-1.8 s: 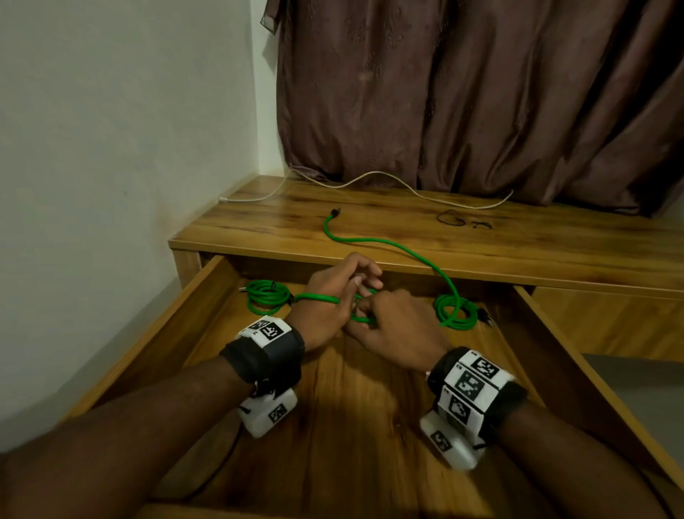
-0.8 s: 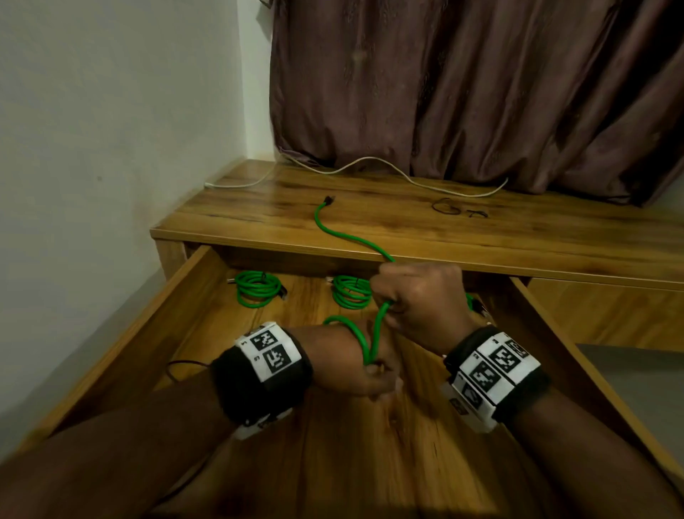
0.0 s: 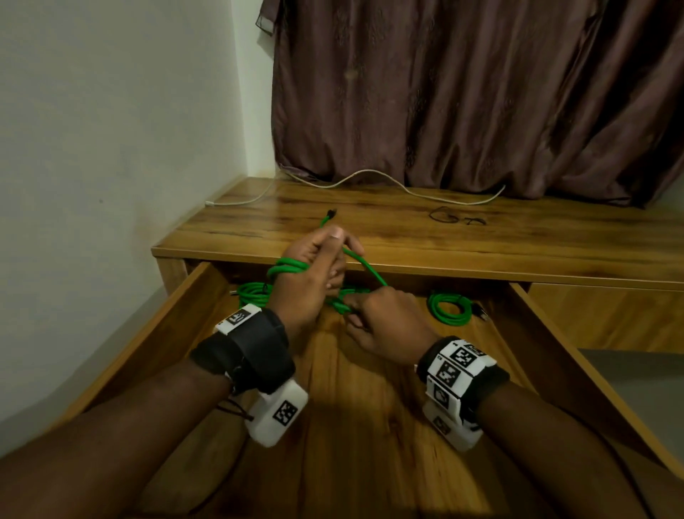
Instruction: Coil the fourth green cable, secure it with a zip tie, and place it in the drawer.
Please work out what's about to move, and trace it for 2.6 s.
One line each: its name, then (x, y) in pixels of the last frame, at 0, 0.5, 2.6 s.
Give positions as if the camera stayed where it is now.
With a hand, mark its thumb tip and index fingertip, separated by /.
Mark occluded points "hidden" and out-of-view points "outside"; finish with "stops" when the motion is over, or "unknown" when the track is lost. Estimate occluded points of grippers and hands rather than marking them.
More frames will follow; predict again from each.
green cable: (331, 278) (342, 293) (320, 293)
left hand: (337, 232)/(356, 256) (364, 278)/(353, 326) (357, 275)/(355, 284)
right hand: (347, 320)/(351, 319) (376, 321)/(369, 316) (366, 297)/(353, 281)

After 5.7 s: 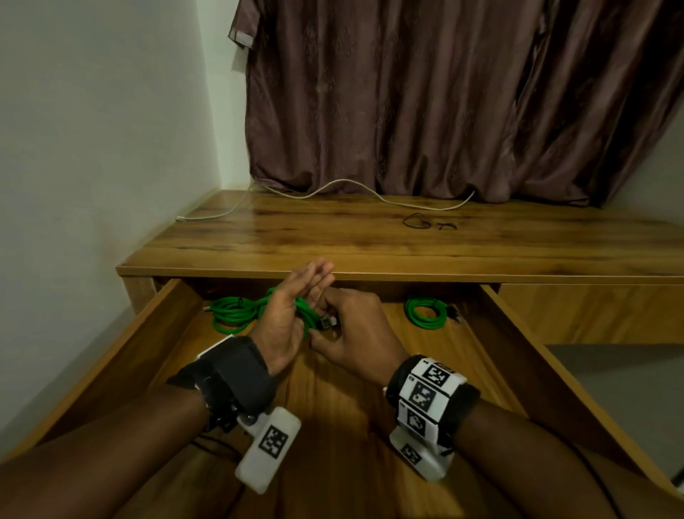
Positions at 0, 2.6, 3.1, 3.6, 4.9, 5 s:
green cable: (297, 310) (334, 346) (330, 332) (334, 338) (361, 343) (354, 328)
right hand: (310, 333)/(317, 319) (334, 312)/(350, 342) (338, 297)/(336, 328) (329, 316)/(331, 334) (375, 271)/(368, 295) (379, 262)/(363, 295)

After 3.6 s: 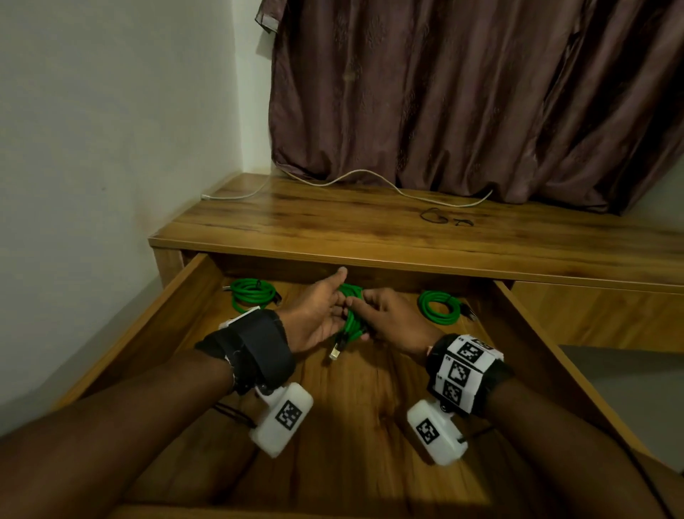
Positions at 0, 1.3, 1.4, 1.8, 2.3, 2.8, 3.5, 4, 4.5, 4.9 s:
green cable: (352, 319) (378, 324) (373, 309) (360, 292) (366, 304) (366, 311) (360, 288) (365, 300) (363, 292) (380, 260)
left hand: (357, 278)/(358, 300) (387, 318)/(379, 336) (373, 289)/(367, 315) (346, 264)/(364, 283) (355, 273)/(371, 270) (364, 289)/(371, 287) (346, 273)/(339, 285) (360, 281)/(357, 288) (353, 275)/(346, 286) (371, 244)/(364, 236)
right hand: (349, 298)/(349, 315) (395, 258)/(387, 281) (401, 249)/(382, 280) (377, 259)/(365, 262) (370, 263)/(366, 279) (365, 258)/(358, 273) (376, 264)/(358, 261) (368, 260)/(355, 272) (380, 251)/(363, 264) (414, 273)/(427, 253)

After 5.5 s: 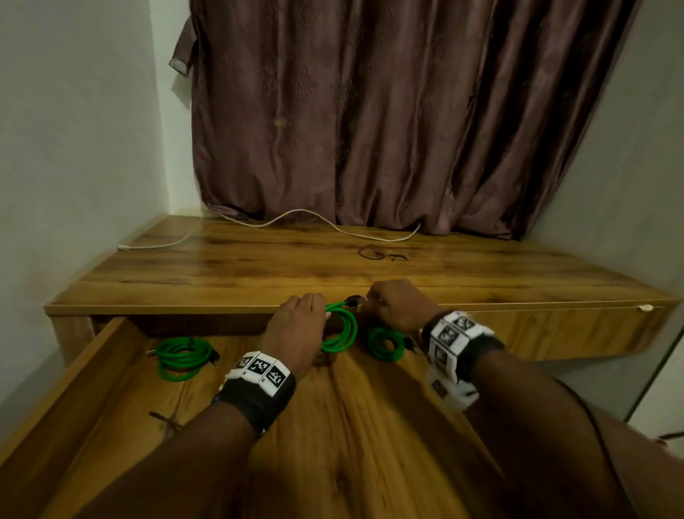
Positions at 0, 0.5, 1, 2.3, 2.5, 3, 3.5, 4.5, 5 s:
green cable: (337, 327) (337, 315) (337, 314) (288, 342) (294, 348) (288, 346) (283, 348) (295, 373) (302, 369)
black zip tie: (398, 258) (398, 258) (392, 248) (327, 347) (329, 354) (312, 407) (317, 358) (319, 334) (312, 346)
left hand: (328, 308)/(324, 308) (325, 297)/(317, 301) (327, 296)/(318, 298) (276, 326)/(263, 333) (281, 332)/(268, 339) (277, 330)/(264, 337) (268, 333)/(262, 341) (282, 361)/(286, 342) (299, 344)/(296, 351)
right hand: (369, 304)/(372, 304) (397, 266)/(401, 263) (397, 255)/(390, 250) (306, 365)/(323, 344) (304, 371)/(333, 349) (319, 404)/(323, 398) (323, 386)/(322, 383) (314, 349)/(314, 352) (306, 366)/(314, 361)

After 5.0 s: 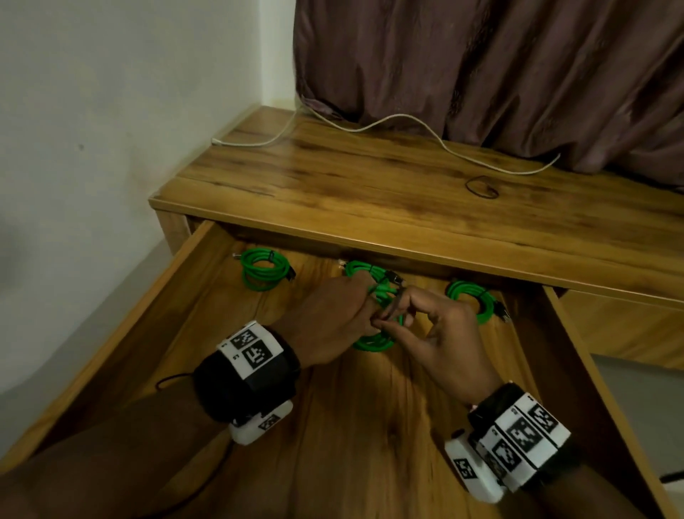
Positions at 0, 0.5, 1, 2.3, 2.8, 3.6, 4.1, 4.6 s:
black zip tie: (391, 304) (384, 315) (381, 307) (377, 315) (383, 311) (384, 314) stops
left hand: (376, 296)/(372, 303) (378, 295)/(373, 253) (375, 286)/(374, 298) (378, 287)/(377, 294) (386, 286)/(384, 292) (385, 287)/(386, 293) stops
right hand: (380, 325)/(389, 322) (387, 327)/(392, 324) (383, 320)/(386, 319) (411, 291)/(409, 279) (398, 298)/(400, 294) stops

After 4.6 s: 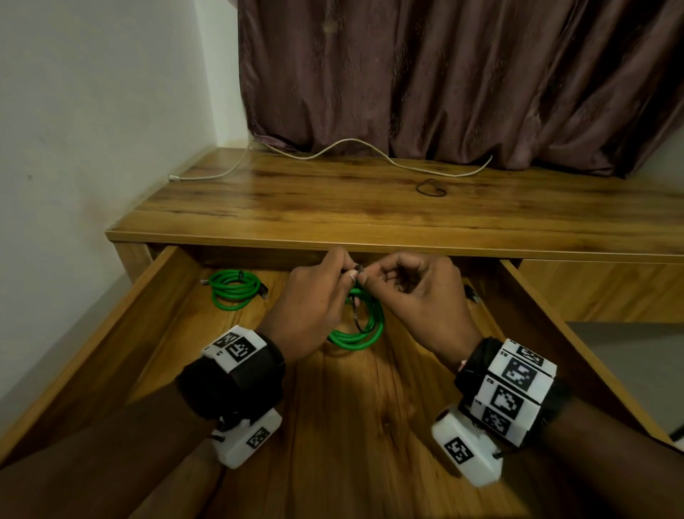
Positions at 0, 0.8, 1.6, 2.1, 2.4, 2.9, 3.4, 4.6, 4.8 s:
green cable: (356, 319) (354, 320) (355, 334) (367, 363) (356, 344) (364, 351) (353, 338) (358, 320) (351, 326)
black zip tie: (357, 297) (354, 300) (364, 307) (398, 298) (367, 309) (397, 284) (371, 283) (362, 256) (341, 263)
left hand: (355, 274)/(354, 279) (357, 277)/(358, 279) (366, 293)/(360, 299) (387, 320)/(385, 328) (365, 301)/(364, 313) (393, 318)/(377, 323) (371, 296)/(361, 302) (360, 279)/(356, 279) (348, 272)/(342, 277)
right hand: (365, 278)/(368, 277) (367, 274)/(371, 268) (374, 267)/(376, 270) (406, 253)/(404, 258) (412, 232)/(410, 235) (424, 233)/(423, 236) (400, 248)/(401, 251) (361, 297)/(358, 295) (352, 306)/(345, 304)

